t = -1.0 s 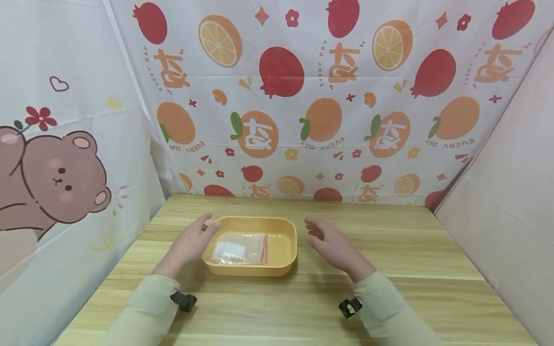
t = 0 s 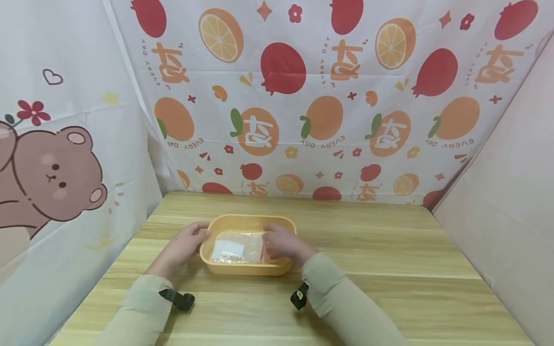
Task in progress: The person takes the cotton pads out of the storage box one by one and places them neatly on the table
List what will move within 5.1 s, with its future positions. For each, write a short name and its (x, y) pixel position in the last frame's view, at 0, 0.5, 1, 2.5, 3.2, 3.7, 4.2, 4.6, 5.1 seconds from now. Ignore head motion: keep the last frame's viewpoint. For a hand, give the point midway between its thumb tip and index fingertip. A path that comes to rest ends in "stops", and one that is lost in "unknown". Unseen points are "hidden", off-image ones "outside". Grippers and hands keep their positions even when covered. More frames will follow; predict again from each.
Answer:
clear zip bag with white cotton pad: (240, 248) (238, 248) (237, 248) (317, 227) (317, 256) stops
right hand: (247, 233) (245, 232) (241, 239) (304, 211) (296, 240) (298, 233) (302, 217) (281, 220) (251, 232)

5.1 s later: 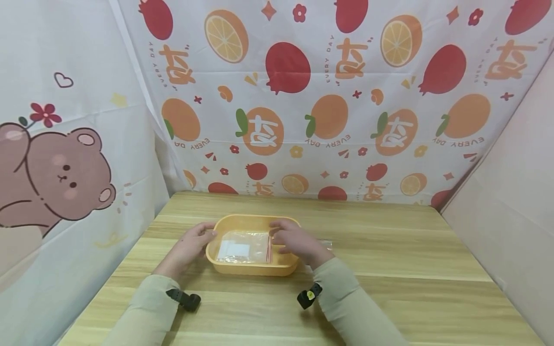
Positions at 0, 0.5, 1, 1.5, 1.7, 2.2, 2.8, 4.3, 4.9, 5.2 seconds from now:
clear zip bag with white cotton pad: (245, 248) (245, 248) (245, 248) (241, 248) (239, 248) (238, 249) (245, 243) (351, 265) (348, 259) (348, 259)
right hand: (256, 231) (251, 233) (247, 234) (239, 238) (235, 245) (229, 258) (240, 235) (336, 251) (327, 244) (326, 243)

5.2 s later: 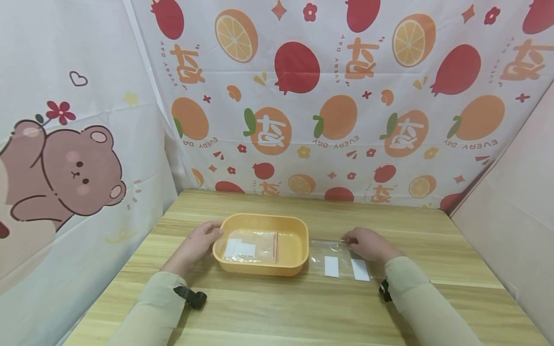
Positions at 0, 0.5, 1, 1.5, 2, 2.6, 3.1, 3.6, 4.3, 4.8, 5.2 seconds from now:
clear zip bag with white cotton pad: (253, 247) (253, 247) (253, 247) (253, 247) (253, 247) (253, 247) (253, 247) (248, 247) (248, 246) (267, 240) (293, 232)
right hand: (333, 244) (329, 236) (310, 225) (289, 224) (272, 228) (258, 233) (257, 232) (249, 242) (242, 243) (252, 223) (274, 213)

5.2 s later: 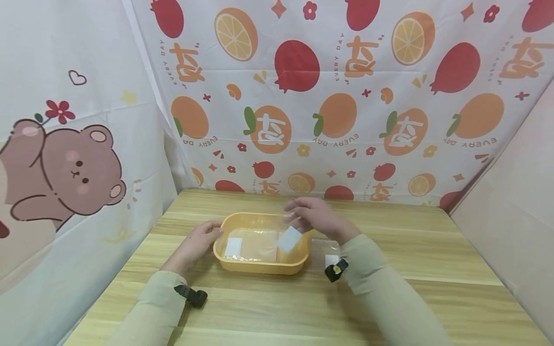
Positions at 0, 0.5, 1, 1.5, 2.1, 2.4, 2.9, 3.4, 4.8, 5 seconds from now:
clear zip bag with white cotton pad: (293, 231) (362, 256) (393, 272) (391, 269) (387, 263) stops
right hand: (274, 212) (335, 236) (367, 257) (365, 256) (362, 252) (360, 246) (352, 230) (323, 222) (260, 232) (259, 232)

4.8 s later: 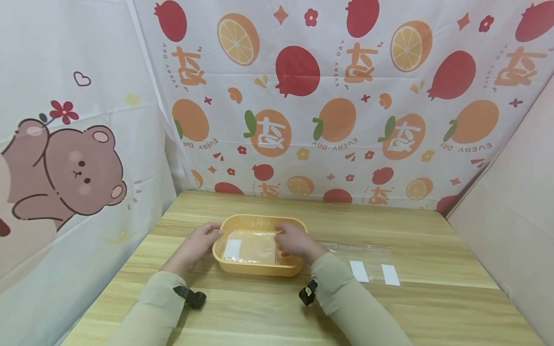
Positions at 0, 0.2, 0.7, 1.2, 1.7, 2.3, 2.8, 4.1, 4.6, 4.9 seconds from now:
clear zip bag with white cotton pad: (250, 248) (250, 248) (250, 248) (249, 248) (249, 248) (256, 244) (277, 232) (402, 260) (423, 291) (426, 282)
right hand: (259, 234) (258, 234) (258, 232) (258, 233) (254, 251) (253, 237) (269, 220) (378, 243) (402, 267) (399, 263)

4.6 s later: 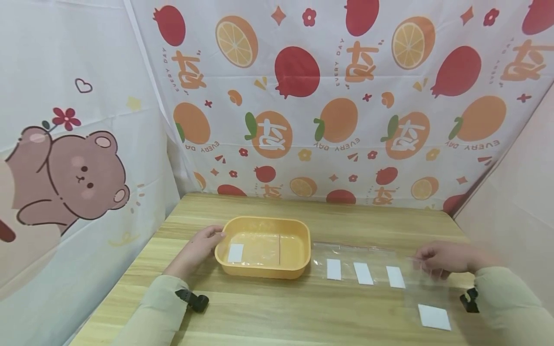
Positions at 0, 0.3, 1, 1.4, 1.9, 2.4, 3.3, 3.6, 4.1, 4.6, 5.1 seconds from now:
clear zip bag with white cotton pad: (428, 295) (432, 286) (423, 277) stops
right hand: (408, 269) (404, 265) (396, 255) (397, 252) (392, 251) (363, 227) (289, 233) (270, 234) (258, 235) (260, 230) (254, 249)

